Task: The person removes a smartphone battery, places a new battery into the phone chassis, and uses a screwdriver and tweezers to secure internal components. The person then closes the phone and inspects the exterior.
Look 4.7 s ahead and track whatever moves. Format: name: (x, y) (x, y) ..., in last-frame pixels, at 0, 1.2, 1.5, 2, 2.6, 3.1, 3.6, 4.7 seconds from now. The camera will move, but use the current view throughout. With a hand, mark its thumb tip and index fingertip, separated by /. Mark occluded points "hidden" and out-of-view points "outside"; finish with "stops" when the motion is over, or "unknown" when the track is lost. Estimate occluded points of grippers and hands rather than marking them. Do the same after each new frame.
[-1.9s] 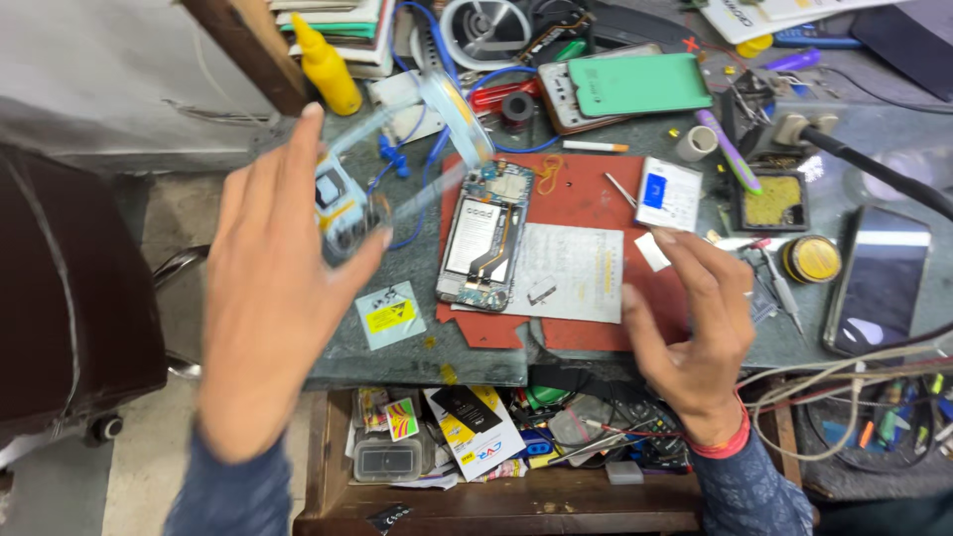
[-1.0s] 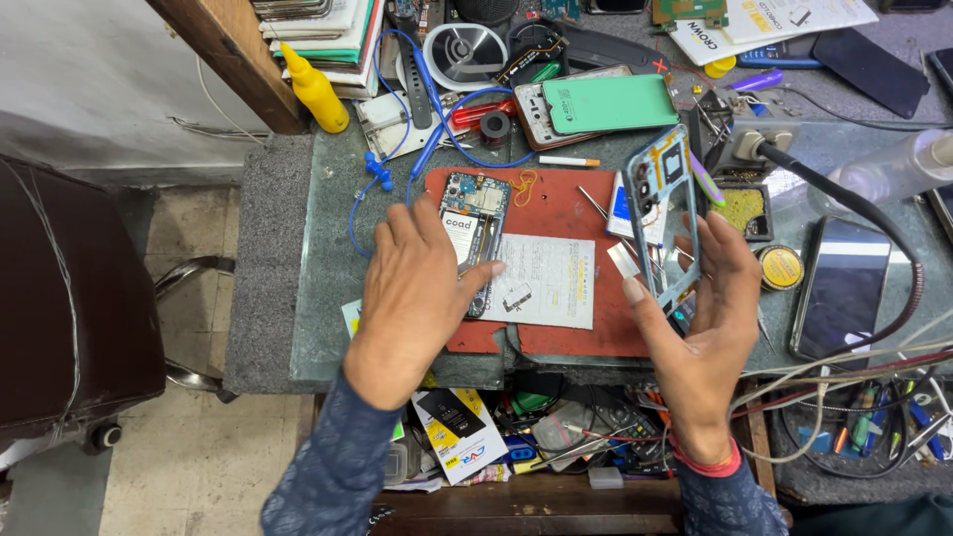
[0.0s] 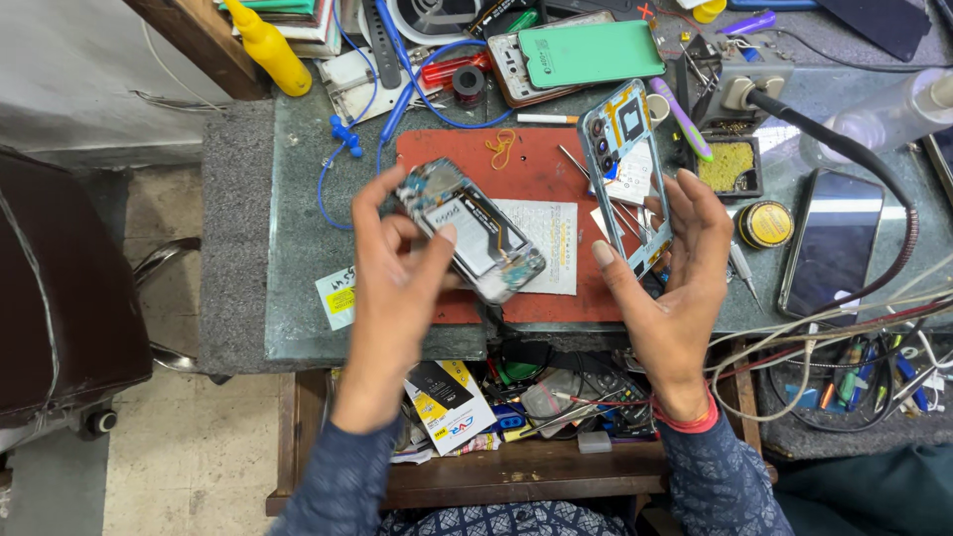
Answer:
light blue phone housing frame: (630, 179) (311, 187) (277, 180) (294, 190) (280, 183) (306, 200) (288, 208) (236, 203)
smartphone chassis with battery and screen: (471, 231) (418, 219) (401, 215) (410, 219) (398, 216) stops
black camera lens cover: (602, 146) (274, 202) (240, 195) (260, 201) (251, 204) (269, 231) (264, 244) (335, 175)
left hand: (448, 234)/(398, 174) (289, 225)/(251, 132) (249, 220)/(212, 123) (261, 219)/(253, 148) (258, 222)/(255, 152) (277, 250)/(259, 172) (266, 260)/(239, 191) (218, 244)/(182, 164)
right hand: (601, 252)/(684, 179) (346, 229)/(330, 157) (317, 227)/(300, 151) (327, 241)/(314, 176) (304, 224)/(292, 183) (301, 244)/(310, 197) (285, 247)/(298, 213) (346, 195)/(353, 170)

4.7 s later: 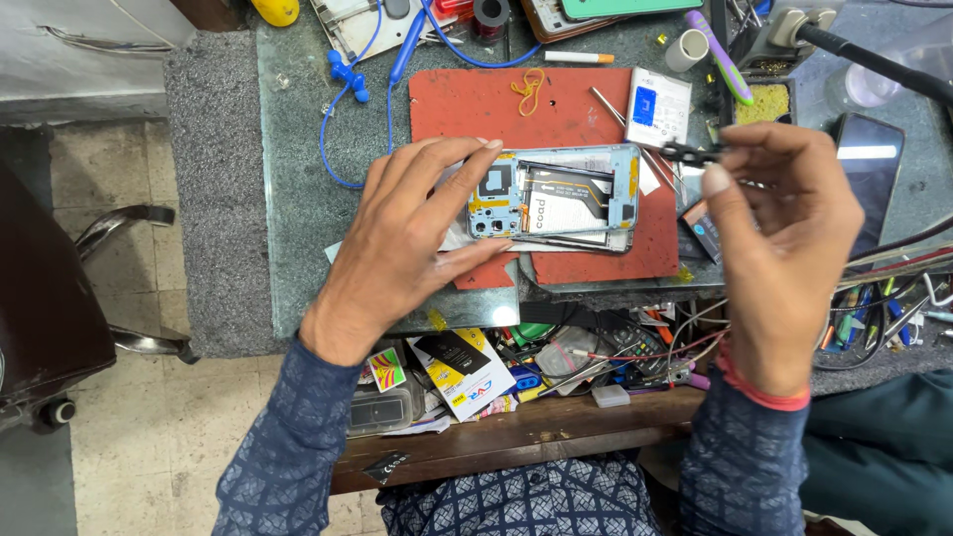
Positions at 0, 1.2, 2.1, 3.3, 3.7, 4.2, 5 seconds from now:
light blue phone housing frame: (554, 194) (639, 203) (572, 224) (543, 234) (567, 235) (581, 212) (555, 207)
smartphone chassis with battery and screen: (557, 203) (596, 207) (558, 209) (549, 219) (558, 220) (557, 203) (543, 199)
black camera lens cover: (691, 153) hidden hidden hidden hidden (697, 194) (697, 194)
left hand: (499, 246)/(495, 141) (581, 255)/(596, 159) (463, 212)/(467, 188) (472, 225)/(487, 214) (533, 256)/(541, 252) (539, 234)/(553, 237) (517, 229)/(530, 225)
right hand: (712, 180)/(734, 148) (664, 264)/(688, 162) (592, 289)/(627, 205) (494, 171)/(494, 184) (525, 164)/(516, 172) (683, 183)/(665, 202) (620, 258)/(607, 242)

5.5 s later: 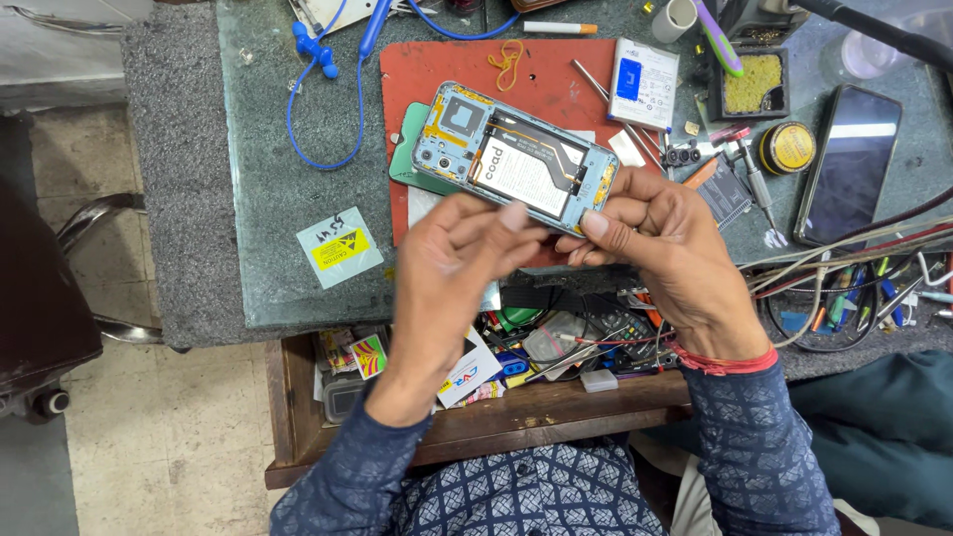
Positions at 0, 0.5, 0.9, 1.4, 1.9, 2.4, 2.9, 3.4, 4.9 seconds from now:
light blue phone housing frame: (515, 161) (527, 161) (521, 165) (500, 184) (445, 208) (497, 206) (612, 117) (565, 127) (516, 164)
smartphone chassis with battery and screen: (518, 164) (530, 164) (524, 168) (503, 187) (449, 211) (500, 211) (606, 122) (558, 132) (507, 171)
left hand: (510, 211)/(518, 213) (548, 217)/(539, 210) (541, 220)/(536, 209) (517, 239)/(525, 235) (363, 228)/(328, 175) (508, 257)/(453, 151) (656, 171)/(500, 11) (608, 175)/(476, 20) (555, 223)/(417, 90)
right hand: (589, 220)/(577, 190) (602, 208)/(593, 203) (596, 209)/(591, 194) (545, 265)/(560, 162) (496, 279)/(506, 172) (543, 293)/(556, 205) (681, 236)/(675, 188) (628, 235)/(632, 194) (592, 241)/(593, 207)

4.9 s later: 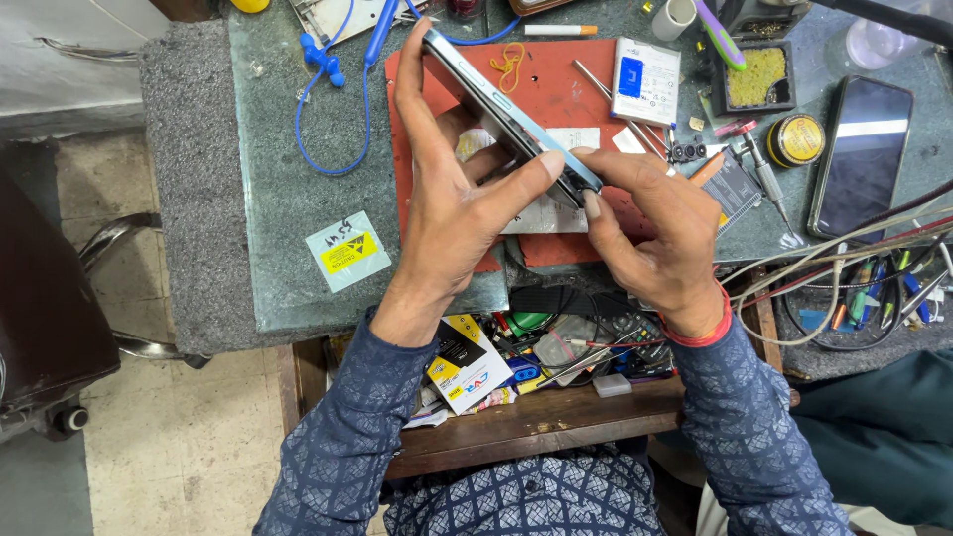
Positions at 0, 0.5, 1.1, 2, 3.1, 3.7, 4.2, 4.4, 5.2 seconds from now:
light blue phone housing frame: (514, 113) (527, 120) (600, 129) (508, 139) (476, 155) (462, 186) (425, 224) (416, 235) (383, 196)
smartphone chassis with battery and screen: (505, 121) (518, 127) (592, 135) (506, 144) (468, 168) (451, 197) (417, 234) (407, 246) (376, 209)
left hand: (552, 168)/(416, 40) (563, 179)/(436, 37) (627, 187)/(573, 47) (555, 188)/(415, 61) (516, 258)/(358, 91) (473, 229)/(342, 102) (443, 257)/(309, 146) (441, 268)/(293, 163) (382, 220)/(262, 136)
right hand: (591, 194)/(591, 156) (592, 188)/(599, 159) (637, 204)/(641, 155) (592, 216)/(597, 173) unknown

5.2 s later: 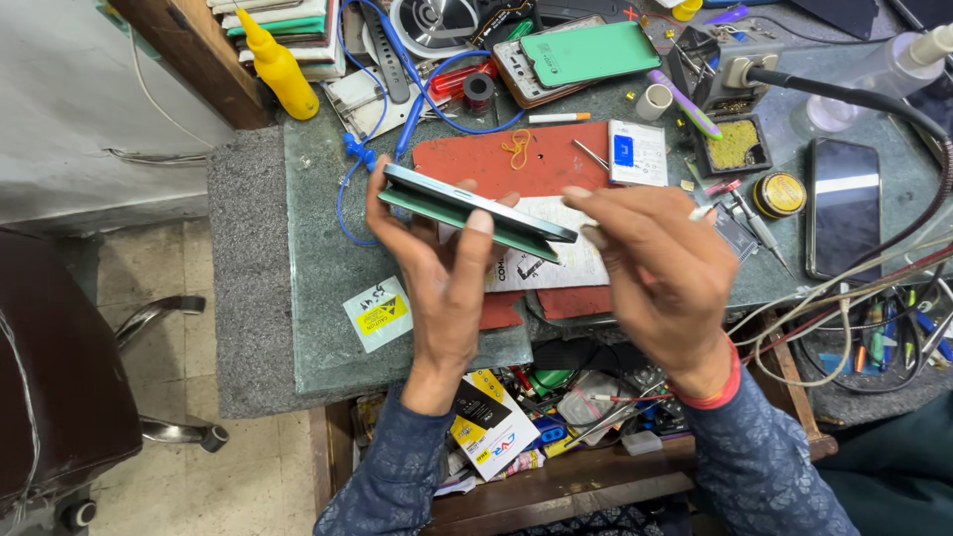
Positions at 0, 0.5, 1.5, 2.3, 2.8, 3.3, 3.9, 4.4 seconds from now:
light blue phone housing frame: (479, 203) (516, 218) (554, 218) (547, 212) (542, 213) (548, 167) (601, 101) (652, 140)
smartphone chassis with battery and screen: (474, 213) (512, 226) (557, 221) (553, 214) (546, 214) (554, 194) (601, 128) (656, 152)
left hand: (482, 218)/(385, 161) (503, 228)/(428, 164) (497, 211)/(493, 163) (535, 230)/(457, 166) (564, 242)/(462, 183) (605, 214)/(562, 145) (659, 195)/(554, 60) (566, 170)/(538, 97)
right hand: (575, 232)/(573, 193) (607, 257)/(610, 229) (638, 242)/(657, 227) (636, 247)/(648, 228) (615, 252)/(619, 228) (599, 243)/(609, 215) (589, 196)/(613, 162) (669, 190)/(675, 159)

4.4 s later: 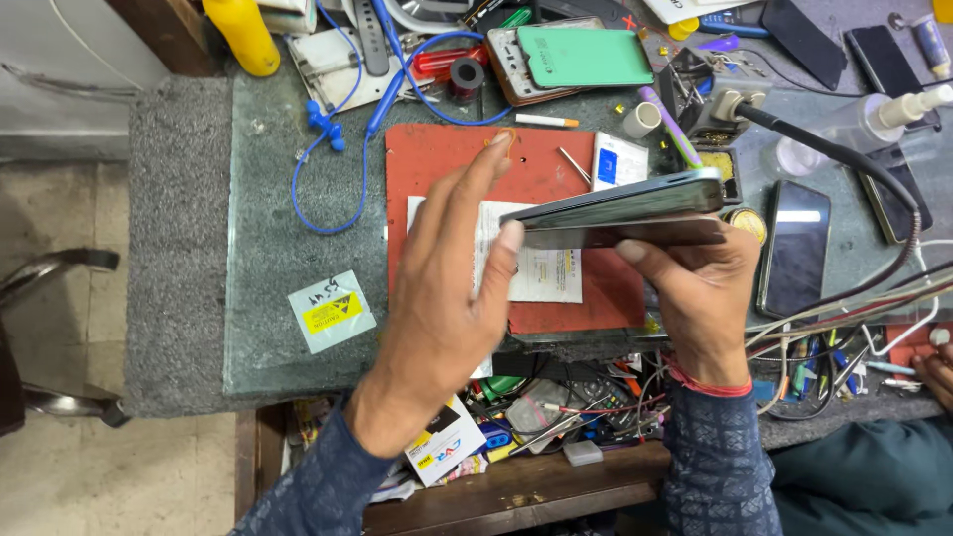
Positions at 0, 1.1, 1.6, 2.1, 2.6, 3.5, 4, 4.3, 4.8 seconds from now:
light blue phone housing frame: (614, 195) (644, 215) (666, 246) (629, 272) (561, 279) (545, 217) (534, 200) (536, 194) (646, 144)
smartphone chassis with battery and screen: (616, 208) (644, 231) (665, 260) (620, 282) (561, 291) (535, 221) (528, 213) (524, 209) (630, 152)
left hand: (522, 233)/(501, 148) (577, 246)/(585, 218) (610, 260)/(635, 245) (571, 335)/(588, 269) (520, 312)/(520, 280) (491, 219)/(487, 196) (468, 212)/(463, 173) (473, 211)/(458, 174) (475, 216)/(458, 162)
right hand: (624, 249)/(634, 220) (633, 274)/(642, 257) (622, 295)/(627, 279) (588, 310)/(607, 297) (561, 310)/(637, 264) (560, 272)/(600, 206) (589, 260)/(608, 237) (586, 252)/(599, 225) (665, 218)/(687, 198)

